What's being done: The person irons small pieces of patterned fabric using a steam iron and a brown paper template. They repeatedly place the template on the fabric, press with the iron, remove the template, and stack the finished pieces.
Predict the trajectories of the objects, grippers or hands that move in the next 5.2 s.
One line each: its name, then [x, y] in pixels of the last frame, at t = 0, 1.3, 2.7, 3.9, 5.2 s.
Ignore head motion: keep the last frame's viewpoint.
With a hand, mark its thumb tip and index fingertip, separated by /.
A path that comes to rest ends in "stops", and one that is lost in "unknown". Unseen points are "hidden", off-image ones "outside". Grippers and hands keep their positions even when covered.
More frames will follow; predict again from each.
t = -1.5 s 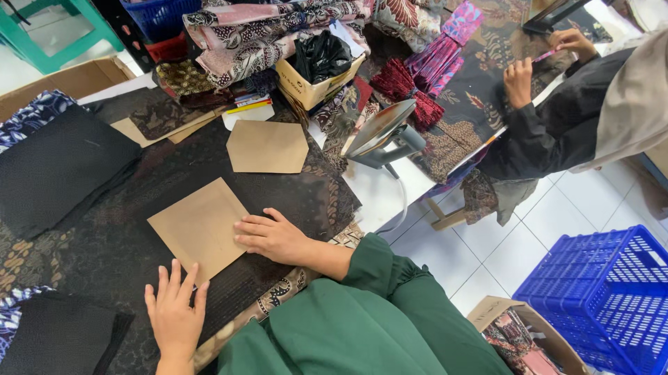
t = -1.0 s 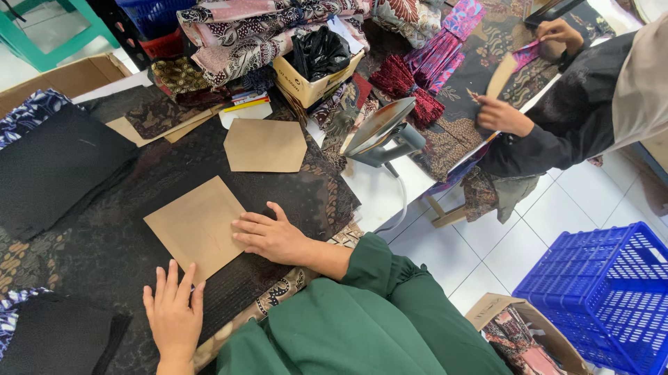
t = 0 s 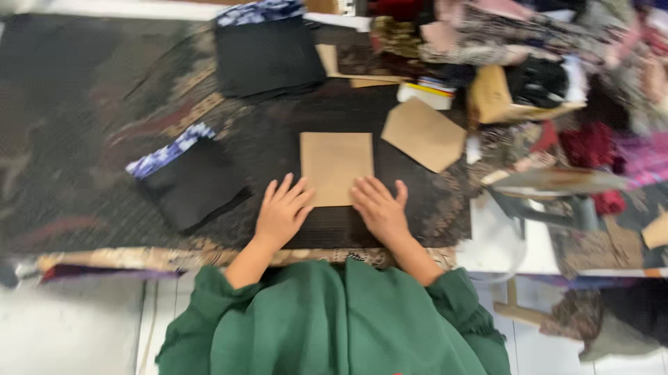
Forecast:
left hand: [310, 207]/[312, 190] [323, 191]/[316, 177] [322, 195]/[330, 163] [318, 193]/[327, 161] [336, 199]/[354, 154]
right hand: [359, 205]/[356, 188] [360, 198]/[362, 183] [365, 202]/[364, 184] [365, 201]/[364, 183] [375, 122]/[379, 119]

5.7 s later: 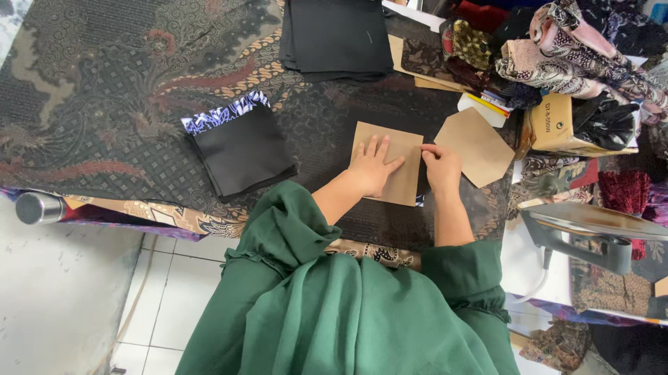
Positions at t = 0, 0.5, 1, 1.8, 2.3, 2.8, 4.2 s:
steam iron: [587, 232] [587, 232] [587, 232] [587, 232] [587, 232] [587, 232] [440, 218]
left hand: [376, 197]/[403, 158] [378, 197]/[404, 158] [378, 198]/[404, 160] [375, 196]/[399, 162] [379, 195]/[409, 171] [385, 190]/[418, 186] [381, 189]/[412, 191]
right hand: [424, 152]/[422, 147] [426, 150]/[423, 143] [519, 307]/[490, 281] [426, 131]/[429, 129] [421, 174]/[427, 179] [401, 217]/[410, 202] [440, 195]/[461, 189]

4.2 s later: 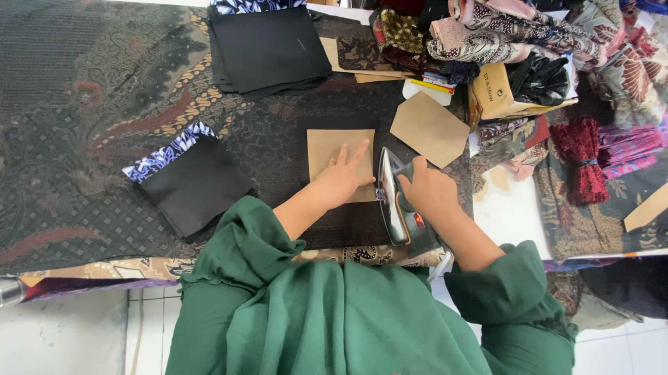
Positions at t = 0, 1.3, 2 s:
steam iron: [405, 203] [389, 178] [389, 185]
left hand: [343, 187]/[374, 181] [347, 166]/[349, 160] [368, 124]/[363, 118]
right hand: [401, 180]/[419, 168] [381, 150]/[398, 139] [380, 155]/[396, 144]

